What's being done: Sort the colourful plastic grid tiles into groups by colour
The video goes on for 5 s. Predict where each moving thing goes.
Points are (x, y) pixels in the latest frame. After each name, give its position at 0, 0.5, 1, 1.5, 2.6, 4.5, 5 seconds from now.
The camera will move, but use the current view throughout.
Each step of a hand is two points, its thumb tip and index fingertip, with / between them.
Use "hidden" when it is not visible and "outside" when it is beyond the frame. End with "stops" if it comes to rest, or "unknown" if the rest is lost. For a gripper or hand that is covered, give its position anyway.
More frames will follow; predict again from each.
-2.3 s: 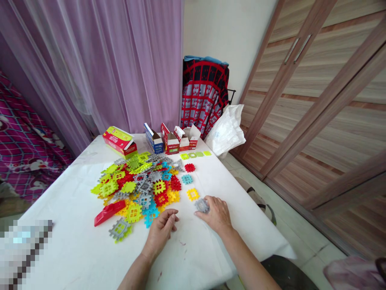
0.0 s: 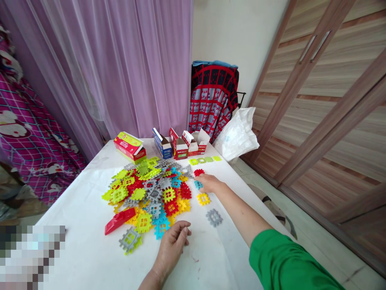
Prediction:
grey grid tile: (214, 217) (214, 216) (214, 217) (214, 217) (213, 212) (212, 209) (212, 209)
right hand: (202, 190)/(194, 181) (217, 221)/(210, 207) (206, 202)/(200, 196) (208, 200)/(204, 195) (213, 218)/(216, 211) (221, 211)/(221, 216) (178, 213)/(178, 210)

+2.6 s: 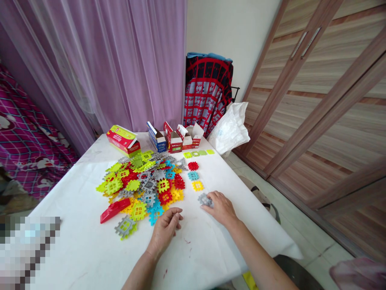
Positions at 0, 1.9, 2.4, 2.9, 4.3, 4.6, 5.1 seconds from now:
grey window grid tile: hidden hidden hidden (150, 196) (179, 200) (178, 199) (178, 204)
right hand: (205, 206)/(207, 200) (212, 199)/(212, 203) (172, 201)/(171, 199) (154, 199)/(156, 199) (180, 208)/(184, 194) (183, 205)/(183, 194) (180, 211)/(181, 198)

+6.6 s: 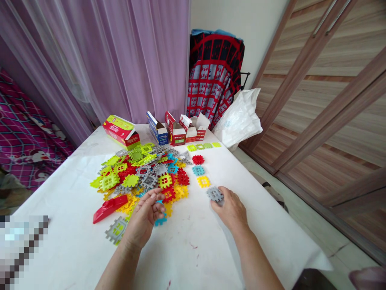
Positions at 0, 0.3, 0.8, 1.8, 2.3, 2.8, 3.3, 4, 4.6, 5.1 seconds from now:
yellow grid tile: (204, 182) (204, 182) (203, 179) (207, 183) (207, 183) (208, 179) (212, 182) stops
grey window grid tile: (215, 194) (215, 194) (215, 195) (214, 195) (214, 195) (214, 195) (215, 193) (222, 194) stops
left hand: (161, 195)/(160, 190) (160, 194)/(160, 189) (159, 193)/(160, 189) (160, 194)/(160, 189) (160, 193)/(161, 189) (163, 195)/(162, 190) (165, 195)/(164, 190) (161, 195)/(160, 189) (161, 195)/(160, 189) (105, 197)/(108, 192)
right hand: (214, 200)/(217, 189) (212, 196)/(216, 185) (203, 184)/(206, 179) (198, 172)/(204, 166) (206, 173)/(212, 170) (208, 182)/(212, 179) (211, 196)/(219, 189) (220, 199)/(224, 191) (220, 197)/(226, 191) (220, 194)/(225, 192)

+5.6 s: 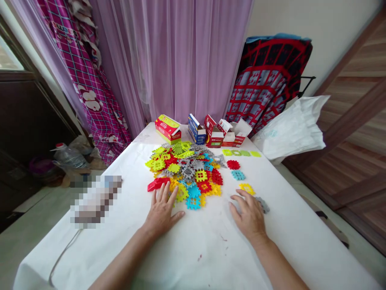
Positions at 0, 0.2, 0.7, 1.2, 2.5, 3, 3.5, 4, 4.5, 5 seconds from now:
grey grid tile: hidden (188, 171) (188, 171) (189, 169) (212, 193) (211, 196) (215, 201) (262, 201) stops
long red plastic piece: (158, 184) (158, 179) (158, 173) stops
lime green window grid tile: (180, 193) (184, 190) (184, 182) stops
left hand: (183, 210)/(178, 187) (183, 196)/(180, 179) (178, 185)/(177, 172) (172, 178)/(171, 172) (207, 193)/(200, 195) (207, 195)/(203, 199) (211, 200)/(206, 204) stops
right hand: (231, 203)/(231, 198) (204, 207)/(202, 193) (206, 190)/(203, 184) (189, 173)/(191, 166) (216, 200)/(214, 186) (220, 199)/(210, 188) (215, 209)/(215, 192) (270, 211)/(262, 195) (268, 213)/(259, 197) (258, 205)/(269, 202)

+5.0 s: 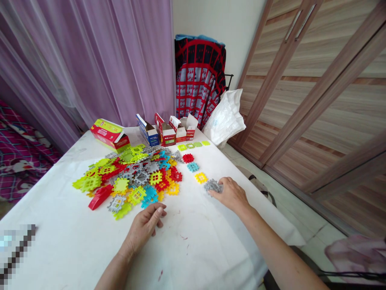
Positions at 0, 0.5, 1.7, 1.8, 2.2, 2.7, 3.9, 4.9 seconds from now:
grey grid tile: (116, 203) (116, 203) (119, 205) (118, 204) (116, 196) (159, 203) (161, 208) (164, 216)
left hand: (165, 208)/(166, 209) (166, 210)/(166, 209) (121, 209)/(113, 201) (119, 208)/(114, 202) (109, 198)/(115, 202) (160, 210)/(158, 212) (155, 207)/(154, 208) (154, 203)/(157, 206)
right hand: (211, 191)/(218, 185) (208, 192)/(218, 187) (172, 202)/(168, 202) (173, 201)/(169, 201) (175, 200)/(171, 199) (165, 204)/(165, 204) (165, 209)/(167, 206) (167, 224)/(168, 206)

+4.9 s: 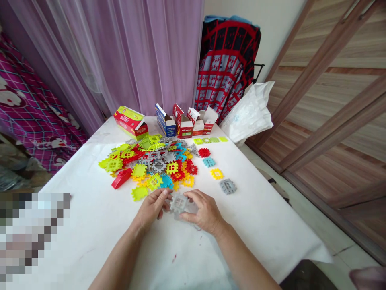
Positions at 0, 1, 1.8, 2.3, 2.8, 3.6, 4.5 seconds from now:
grey grid tile: (179, 204) (229, 185) (228, 185) (227, 188) (224, 185) stops
red grid tile: hidden hidden (178, 176) (178, 176) (177, 177) (173, 188) (166, 196)
left hand: (171, 190)/(173, 194) (174, 193)/(174, 194) (144, 181)/(147, 181) (131, 181)/(133, 181) (140, 179)/(142, 182) (169, 188)/(168, 190) (163, 185)/(163, 194)
right hand: (182, 212)/(184, 195) (227, 188)/(235, 186) (227, 191)/(235, 185) (227, 188)/(229, 182) (180, 182)/(175, 177) (178, 182)/(180, 182) (169, 206)/(168, 189)

